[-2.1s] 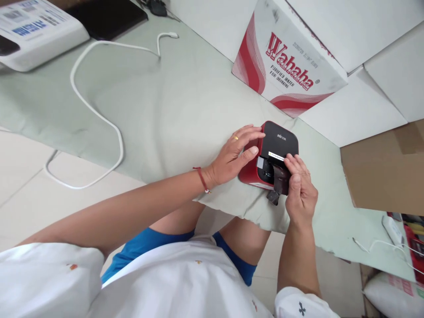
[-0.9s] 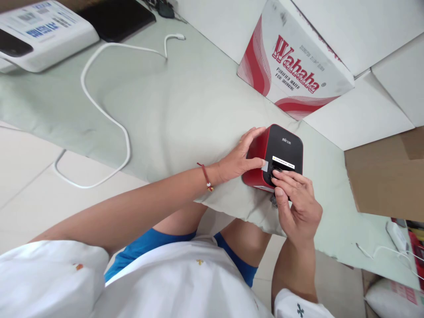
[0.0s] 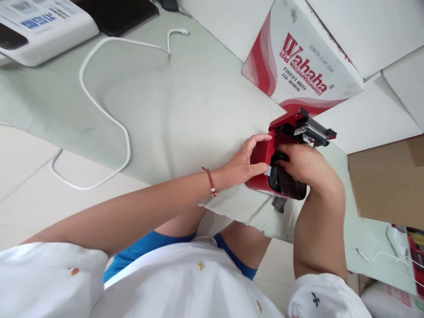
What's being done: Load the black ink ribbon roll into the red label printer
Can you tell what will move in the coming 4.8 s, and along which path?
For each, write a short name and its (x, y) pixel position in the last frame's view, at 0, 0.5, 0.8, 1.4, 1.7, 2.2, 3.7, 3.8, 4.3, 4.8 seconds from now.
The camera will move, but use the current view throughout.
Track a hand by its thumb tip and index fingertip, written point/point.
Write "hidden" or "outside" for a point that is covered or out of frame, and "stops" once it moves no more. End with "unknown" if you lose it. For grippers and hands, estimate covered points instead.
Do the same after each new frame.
red and black label printer lid: (303, 125) (303, 125) (303, 125) (303, 125) (303, 125) (303, 125) (304, 125) (301, 125) (300, 129) (300, 137)
black ink ribbon roll: (280, 160) (332, 177) (320, 203) (294, 219) stops
black ink ribbon roll: hidden hidden hidden hidden (299, 204) (300, 173) (279, 164) (279, 164) (283, 166) (287, 172)
left hand: (266, 170)/(271, 140) (267, 169)/(272, 142) (267, 169)/(271, 141) (267, 169)/(271, 142) (267, 169)/(271, 142) (266, 169)/(271, 142) (266, 169)/(271, 143) (266, 169)/(271, 143) (277, 170)/(281, 171) (281, 190)/(289, 192)
right hand: (280, 163)/(274, 157) (327, 186)/(326, 184) (321, 202)/(320, 203) (289, 185)/(285, 174) (293, 189)/(288, 182) (300, 177)/(296, 165) (326, 138)/(316, 136) (347, 135)/(341, 126) (328, 145)/(321, 132) (323, 152)/(319, 138)

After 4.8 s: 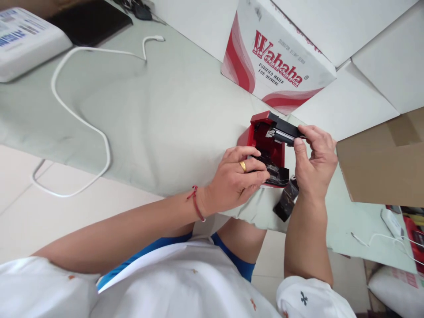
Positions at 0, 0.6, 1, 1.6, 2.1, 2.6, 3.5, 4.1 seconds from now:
red and black label printer lid: (278, 127) (271, 140) (271, 139) (282, 116) stops
black ink ribbon roll: (265, 161) (268, 170) (268, 170) (268, 170) (268, 170) (268, 170) (351, 169) (299, 186)
left hand: (262, 178)/(269, 180) (257, 159)/(266, 143) (252, 147)/(263, 147) (253, 161)/(262, 117) (254, 162)/(260, 114) (252, 163)/(259, 118) stops
right hand: (299, 139)/(295, 126) (284, 161)/(272, 151) (281, 163)/(273, 153) (273, 184)/(271, 167) (271, 186)/(272, 170) (282, 149)/(280, 147) (348, 170)/(335, 168) (309, 173)/(315, 167)

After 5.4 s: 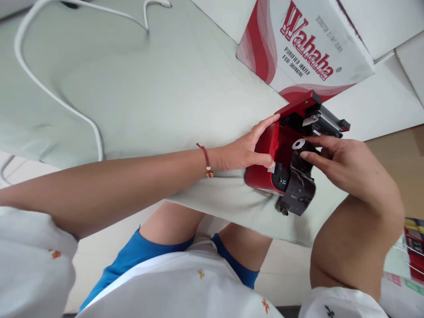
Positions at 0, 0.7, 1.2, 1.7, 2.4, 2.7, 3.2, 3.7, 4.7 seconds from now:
red and black label printer lid: (315, 115) (315, 115) (315, 115) (315, 115) (296, 145) (314, 117) stops
black ink ribbon roll: hidden (282, 160) (282, 157) (305, 182) (305, 182) (305, 182) (305, 182) (305, 182) hidden
left hand: (275, 169)/(285, 116) (275, 166)/(285, 115) (274, 167)/(285, 117) (276, 167)/(283, 110) (281, 140)/(288, 148) (283, 167)/(286, 152) (279, 172)/(289, 115) (279, 170)/(285, 113) (280, 163)/(288, 124)

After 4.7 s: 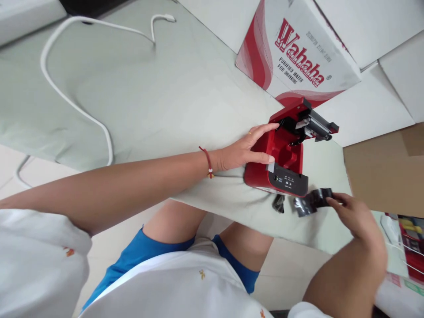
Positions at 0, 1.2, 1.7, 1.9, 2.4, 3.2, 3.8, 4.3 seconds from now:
red and black label printer lid: (306, 120) (306, 120) (306, 120) (306, 120) (306, 120) (306, 120) (294, 143) (291, 148)
black ink ribbon roll: hidden (313, 169) (286, 153) (283, 156) (280, 158) stops
left hand: (276, 163)/(283, 127) (274, 163)/(284, 130) (275, 164)/(284, 131) (276, 164)/(284, 124) (275, 164)/(284, 128) (276, 164)/(284, 124) (278, 150)/(291, 123) (279, 155)/(284, 151)

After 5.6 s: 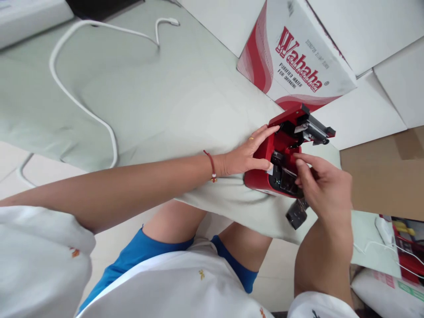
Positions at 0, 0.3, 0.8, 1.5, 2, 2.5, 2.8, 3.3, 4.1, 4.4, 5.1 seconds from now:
black ink ribbon roll: (296, 215) (296, 215) (296, 215) (296, 215) (296, 210) (286, 184) (277, 160) stops
black ink ribbon roll: (278, 159) (281, 158) (370, 178) (301, 178) stops
left hand: (272, 171)/(282, 127) (275, 171)/(282, 129) (273, 172)/(284, 130) (272, 169)/(283, 135) (273, 168)/(283, 136) (272, 168)/(283, 136) (272, 169)/(284, 137) (273, 169)/(284, 135) (272, 168)/(284, 135) (272, 168)/(282, 135) (275, 172)/(286, 116)
right hand: (300, 166)/(293, 160) (280, 161)/(274, 156) (356, 179)/(348, 169) (311, 186)/(317, 178) (309, 194)/(312, 191) unknown

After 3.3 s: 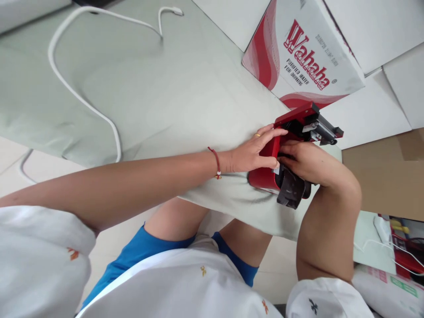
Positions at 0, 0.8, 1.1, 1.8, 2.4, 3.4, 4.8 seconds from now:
red and black label printer lid: (311, 122) (311, 122) (311, 122) (311, 122) (307, 141) (297, 147) (311, 122)
left hand: (279, 169)/(289, 135) (277, 168)/(289, 135) (278, 168)/(288, 135) (281, 172)/(293, 116) (282, 171)/(294, 117) (287, 163)/(288, 157) (281, 173)/(288, 132)
right hand: (279, 158)/(277, 164) (282, 196)/(287, 169) (281, 204)/(289, 179) (375, 154)/(347, 140) (374, 150)/(334, 136) (310, 187)/(314, 165) (290, 155)/(281, 146)

